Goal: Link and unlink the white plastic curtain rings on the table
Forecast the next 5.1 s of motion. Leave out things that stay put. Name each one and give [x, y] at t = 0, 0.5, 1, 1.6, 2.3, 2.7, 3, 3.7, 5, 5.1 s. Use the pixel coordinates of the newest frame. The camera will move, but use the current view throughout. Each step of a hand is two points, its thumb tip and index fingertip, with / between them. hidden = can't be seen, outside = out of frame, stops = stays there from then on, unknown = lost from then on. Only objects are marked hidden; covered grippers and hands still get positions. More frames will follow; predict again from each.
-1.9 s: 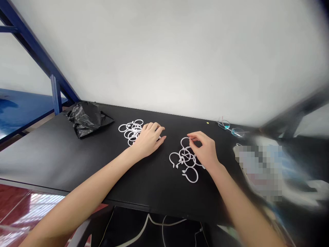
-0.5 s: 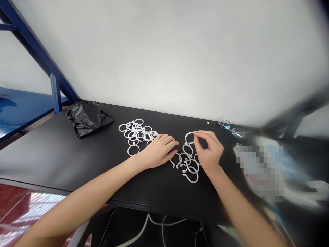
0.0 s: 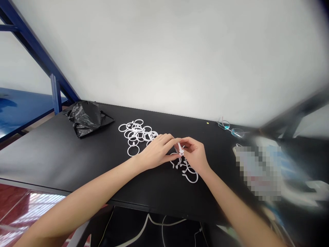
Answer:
white plastic curtain ring: [180, 149] [172, 146] [172, 148] [159, 136] [164, 135] stops
white plastic curtain ring: hidden hidden hidden [188, 149] [179, 152] [174, 148] [173, 146] [171, 143] hidden hidden
white plastic curtain ring: [175, 160] [175, 160] [175, 160] [175, 160] [175, 160] [175, 160] [175, 160] [175, 160] [173, 147] [173, 146]
left hand: [180, 154]/[182, 142] [176, 147]/[175, 143] [171, 144]/[167, 153] [164, 138]/[158, 133] [184, 160]/[186, 142] [175, 148]/[177, 145] [175, 149]/[168, 154] [174, 144]/[168, 144] [179, 155]/[179, 145] [178, 153]/[178, 143]
right hand: [176, 145]/[178, 144] [179, 146]/[177, 145] [179, 143]/[174, 147] [188, 144]/[186, 142] [174, 147]/[176, 148] [178, 149]/[176, 147] [175, 149]/[172, 148] [177, 145]/[175, 141] [175, 146]/[173, 147] [179, 145]/[177, 144]

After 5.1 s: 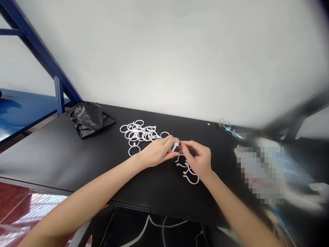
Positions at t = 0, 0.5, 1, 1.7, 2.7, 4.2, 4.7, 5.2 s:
white plastic curtain ring: [174, 147] [173, 147] [168, 143] hidden hidden hidden hidden hidden
white plastic curtain ring: [182, 161] [182, 161] [182, 161] [179, 163] [174, 147] [173, 145] hidden hidden
left hand: [179, 154]/[179, 144] [182, 156]/[180, 145] [175, 147]/[173, 140] [158, 131]/[153, 127] [181, 148]/[179, 156] [174, 144]/[169, 153] [163, 135]/[158, 133] [163, 137]/[158, 132]
right hand: [180, 146]/[178, 145] [181, 147]/[178, 148] [181, 146]/[180, 142] [183, 159]/[177, 156] [178, 145]/[179, 145] [176, 148]/[175, 147] [187, 162]/[180, 155] [190, 157]/[183, 155]

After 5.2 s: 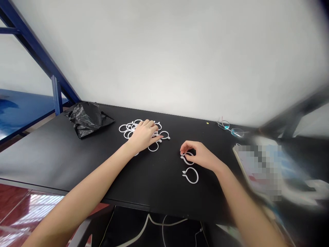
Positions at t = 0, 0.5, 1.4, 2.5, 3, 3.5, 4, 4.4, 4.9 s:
white plastic curtain ring: [188, 158] [179, 148] [177, 146] hidden hidden hidden hidden hidden hidden
white plastic curtain ring: [191, 176] [191, 176] [191, 176] [179, 157] [179, 147] [176, 147] [176, 152] [175, 153] [161, 130]
left hand: [162, 136]/[157, 131] [183, 152]/[181, 139] [180, 148]/[179, 156] [154, 127]/[151, 125] [180, 151]/[180, 143] [175, 147]/[169, 155] [174, 150]/[166, 159] [173, 151]/[166, 159] [168, 133]/[163, 128]
right hand: [189, 156]/[182, 154] [180, 147]/[179, 144] [178, 143]/[178, 148] [180, 155]/[179, 154] [176, 147]/[175, 148] [179, 144]/[177, 152] [178, 147]/[180, 158] [178, 148]/[180, 161] [185, 142]/[192, 147]

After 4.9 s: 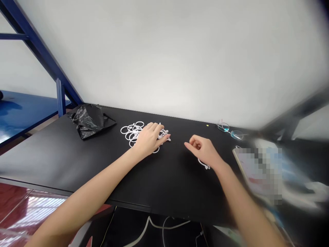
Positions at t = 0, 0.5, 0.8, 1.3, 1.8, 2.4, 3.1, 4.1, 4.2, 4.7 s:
white plastic curtain ring: [204, 163] [189, 155] [183, 144] [182, 149] [177, 147] [180, 146] hidden hidden hidden hidden
bunch of white curtain rings: [141, 134] [141, 134] [141, 134] [141, 134] [141, 134] [141, 134] [141, 134] [151, 137] [158, 141] [172, 147]
left hand: [169, 135]/[164, 130] [155, 130]/[151, 129] [161, 131]/[160, 125] [181, 155]/[184, 143] [179, 152]/[179, 145] [180, 150]/[182, 148] [138, 129]/[136, 122] [151, 146]/[156, 131] [157, 149]/[162, 134] [169, 155]/[171, 136]
right hand: [186, 144]/[192, 149] [192, 154]/[193, 154] [182, 144]/[185, 145] [176, 148]/[177, 151] [183, 144]/[181, 145] [186, 141]/[181, 142] [191, 138]/[186, 140] [154, 148]/[155, 131] [161, 151]/[162, 134] [175, 160]/[174, 142]

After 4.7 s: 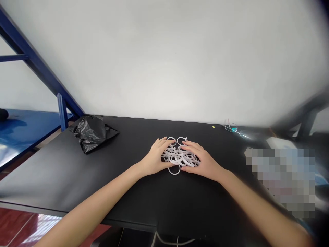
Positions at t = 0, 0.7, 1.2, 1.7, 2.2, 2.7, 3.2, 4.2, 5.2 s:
bunch of white curtain rings: [179, 156] [178, 155] [178, 156] [177, 158] [178, 158] [177, 159] [176, 161] [165, 161] [167, 165]
left hand: [175, 163]/[176, 142] [174, 157]/[172, 158] [173, 155]/[172, 154] [176, 158]/[179, 154] [176, 158]/[182, 155] [175, 156]/[179, 155] [173, 157]/[179, 149] [175, 153]/[170, 157] [180, 165]/[180, 158]
right hand: [182, 169]/[180, 149] [183, 157]/[188, 158] [183, 157]/[187, 158] [180, 159]/[184, 162] [180, 158]/[182, 159] [180, 162]/[181, 159] [186, 161]/[179, 157] [190, 149]/[191, 143] [183, 173]/[182, 162]

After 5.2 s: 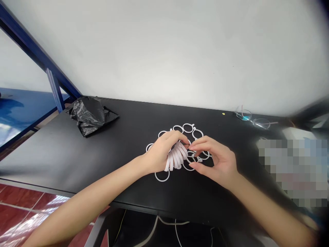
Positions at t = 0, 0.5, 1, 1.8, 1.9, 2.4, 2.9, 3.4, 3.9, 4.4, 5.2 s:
bunch of white curtain rings: [176, 156] [177, 157] [180, 165] [183, 168] [183, 168] [183, 163] [187, 167] [188, 169] [187, 171] [183, 164] [181, 165]
left hand: [188, 154]/[189, 147] [194, 148]/[201, 142] [202, 170]/[210, 148] [200, 178]/[209, 151] [199, 181]/[208, 154] [199, 159]/[203, 143] [190, 167]/[202, 153] [186, 166]/[194, 154] [186, 171]/[201, 154] [179, 159]/[190, 150] [180, 154]/[175, 158]
right hand: [191, 162]/[191, 152] [182, 176]/[192, 151] [178, 179]/[181, 172] [192, 179]/[179, 182] [189, 170]/[180, 183] [171, 185]/[177, 165] [179, 187]/[181, 186] [175, 187]/[178, 188] [189, 167]/[178, 189] [186, 162]/[188, 172] [187, 162]/[191, 181]

